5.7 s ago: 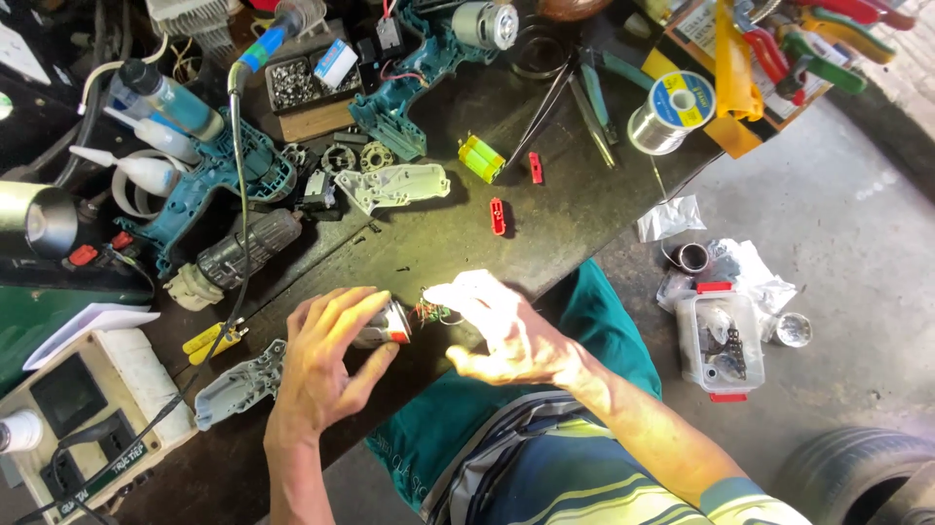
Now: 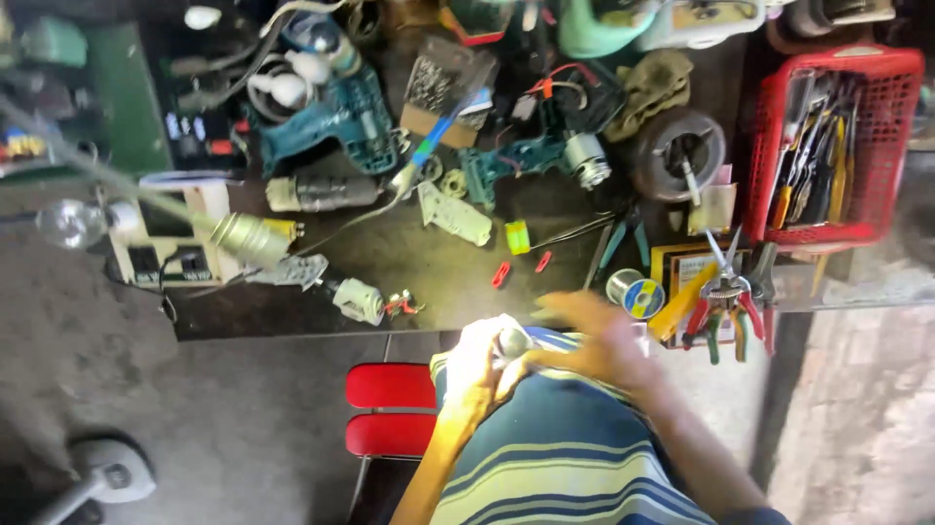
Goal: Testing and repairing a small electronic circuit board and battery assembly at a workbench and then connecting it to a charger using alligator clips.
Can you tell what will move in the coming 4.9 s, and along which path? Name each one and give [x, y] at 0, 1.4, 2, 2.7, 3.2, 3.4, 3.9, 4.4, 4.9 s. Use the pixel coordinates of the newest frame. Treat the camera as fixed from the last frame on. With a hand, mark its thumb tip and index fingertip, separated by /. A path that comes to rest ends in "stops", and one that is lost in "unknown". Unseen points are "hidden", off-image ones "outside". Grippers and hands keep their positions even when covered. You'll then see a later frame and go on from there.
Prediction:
motor assembly with green circuit board: [359, 302] [359, 302] [359, 302] [359, 302] [359, 302] [359, 302] [371, 306] [388, 327] [409, 345]
small white plastic bottle: [492, 338] [437, 387] [425, 374] [448, 355] [454, 324] [432, 334] [427, 335] [446, 328] [448, 328]
small round dark cap: [513, 341] [459, 385] [452, 371] [473, 357] [483, 347] [473, 350] [464, 346] [467, 353] [471, 352]
left hand: [526, 355]/[502, 325] [446, 395]/[436, 377] [446, 386]/[430, 355] [467, 356]/[452, 331] [474, 333]/[439, 295] [444, 357]/[414, 328] [392, 316]/[388, 297] [414, 334]/[396, 329] [439, 357]/[414, 332]
right hand: [544, 357]/[549, 314] [445, 376]/[454, 367] [430, 401]/[446, 360] [460, 370]/[458, 351] [464, 348]/[467, 329] [455, 354]/[459, 337] [447, 352]/[454, 333] [458, 352]/[463, 341] [456, 361]/[460, 336]

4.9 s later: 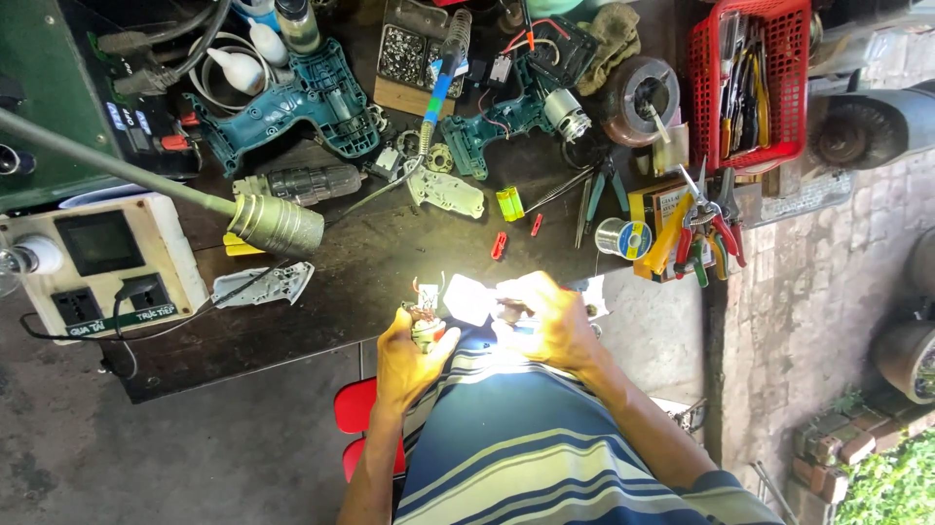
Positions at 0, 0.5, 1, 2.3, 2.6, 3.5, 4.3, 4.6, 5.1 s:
motor assembly with green circuit board: [427, 331] [450, 335] [452, 340] [429, 336] [427, 334] [432, 371] [439, 386] stops
worn yellowish cleaning brush: hidden hidden hidden hidden hidden [575, 331] [501, 364] [508, 376] [502, 373]
left hand: [460, 336]/[426, 318] [482, 348]/[452, 324] [474, 345]/[445, 317] [454, 334]/[421, 320] [458, 337]/[422, 321] [416, 343]/[440, 334] [429, 354]/[427, 315] [432, 356]/[433, 320] [429, 355]/[435, 323]
right hand: [495, 327]/[496, 298] [510, 335]/[519, 301] [499, 328]/[507, 294] [504, 332]/[513, 310] [485, 328]/[490, 302] [583, 327]/[543, 316] [453, 353]/[452, 347] [460, 358]/[451, 354] [459, 349]/[457, 355]

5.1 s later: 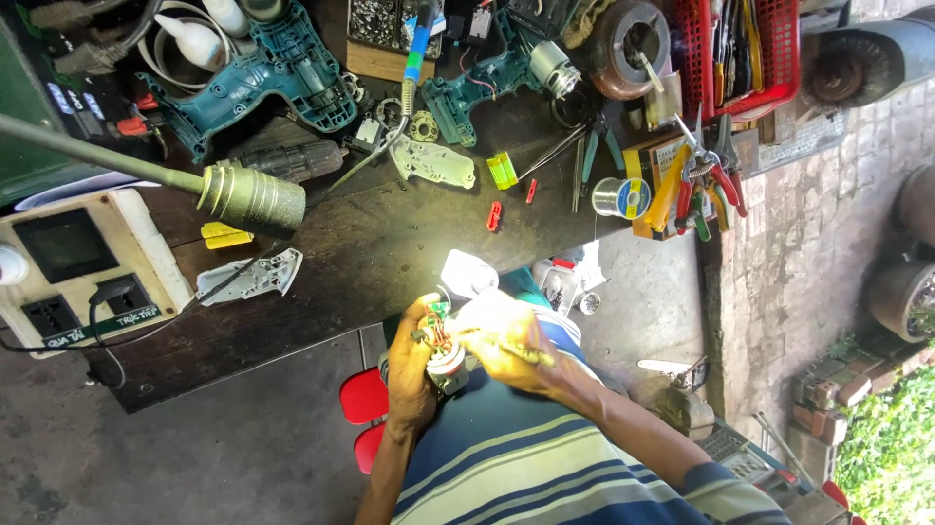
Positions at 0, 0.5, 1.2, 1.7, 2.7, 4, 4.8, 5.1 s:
worn yellowish cleaning brush: [507, 344] [557, 311] [513, 342] [513, 346] [510, 348] [491, 333] [507, 332] [525, 314]
right hand: [460, 324]/[459, 330] [494, 293]/[494, 299] [462, 324]/[462, 326] [467, 320]/[463, 321] [470, 306]/[468, 311] [453, 321]/[450, 322] [459, 318]/[457, 316] [468, 304]/[465, 304]

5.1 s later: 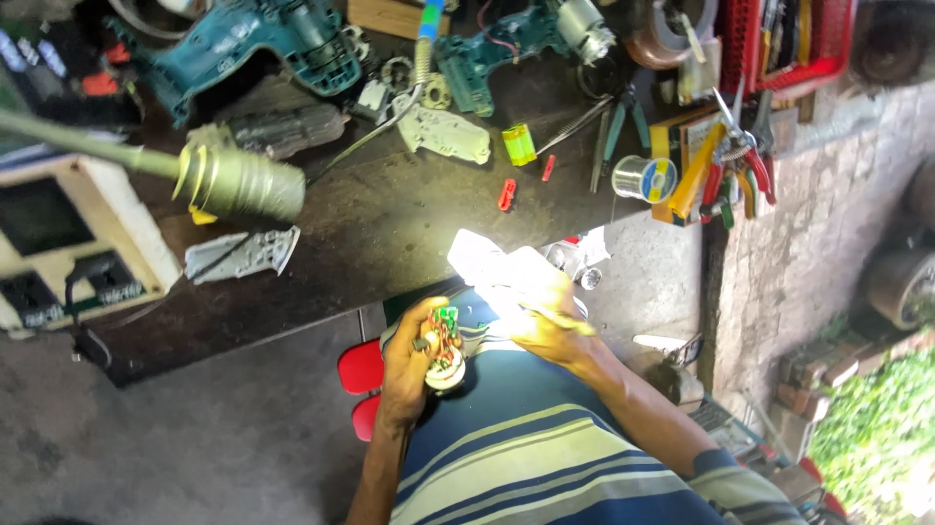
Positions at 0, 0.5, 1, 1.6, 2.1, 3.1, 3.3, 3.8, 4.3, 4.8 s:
motor assembly with green circuit board: [444, 367] [444, 368] [440, 366] [444, 362] [457, 360] stops
worn yellowish cleaning brush: [544, 312] [543, 329] [556, 330] [507, 344] [505, 332] [516, 342] [507, 339] [511, 344] [515, 343] [503, 342]
left hand: [432, 336]/[443, 299] [433, 334]/[446, 297] [427, 333]/[440, 298] [435, 333]/[438, 296] [444, 337]/[448, 300] [449, 340]/[450, 301] stops
right hand: [482, 298]/[479, 297] [480, 304]/[478, 303] [474, 308]/[472, 308] [465, 319]/[460, 319] [464, 321]/[453, 317] [475, 321]/[468, 317] stops

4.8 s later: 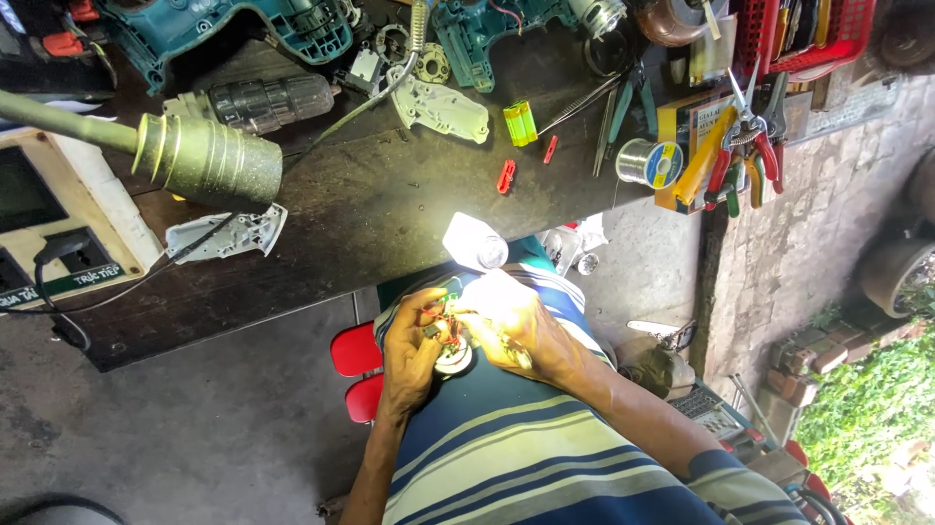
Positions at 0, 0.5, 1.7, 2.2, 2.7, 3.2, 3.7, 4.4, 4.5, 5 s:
motor assembly with green circuit board: [451, 354] [424, 354] [440, 327] [456, 321] [459, 320] [457, 316] [433, 324] [429, 335] [431, 336] [435, 327]
small white plastic bottle: [473, 242] [473, 242] [473, 242] [473, 242] [473, 242] [473, 242] [473, 242] [462, 223] [458, 216] [454, 217]
small round dark cap: hidden hidden [541, 269] [557, 290] [538, 287] [537, 292] [521, 275] hidden hidden hidden
worn yellowish cleaning brush: [497, 334] [615, 306] [548, 321] [586, 342] [562, 334] [558, 345] [518, 325] [461, 292] [455, 284] hidden
left hand: [445, 331]/[443, 293] [412, 323]/[425, 285] [429, 303]/[423, 263] [446, 296]/[435, 259] [451, 298]/[440, 261] [446, 295]/[433, 259] [420, 290]/[408, 263] [400, 303]/[420, 271] [396, 307]/[415, 272] [416, 300]/[432, 268]
right hand: [468, 315]/[459, 311] [540, 273]/[532, 272] [522, 290]/[542, 245] [537, 314]/[559, 267] [520, 309]/[544, 262] [518, 308]/[542, 269] [515, 273]/[520, 258] [472, 249]/[477, 220] [469, 241]/[476, 211] [527, 273]/[527, 253]

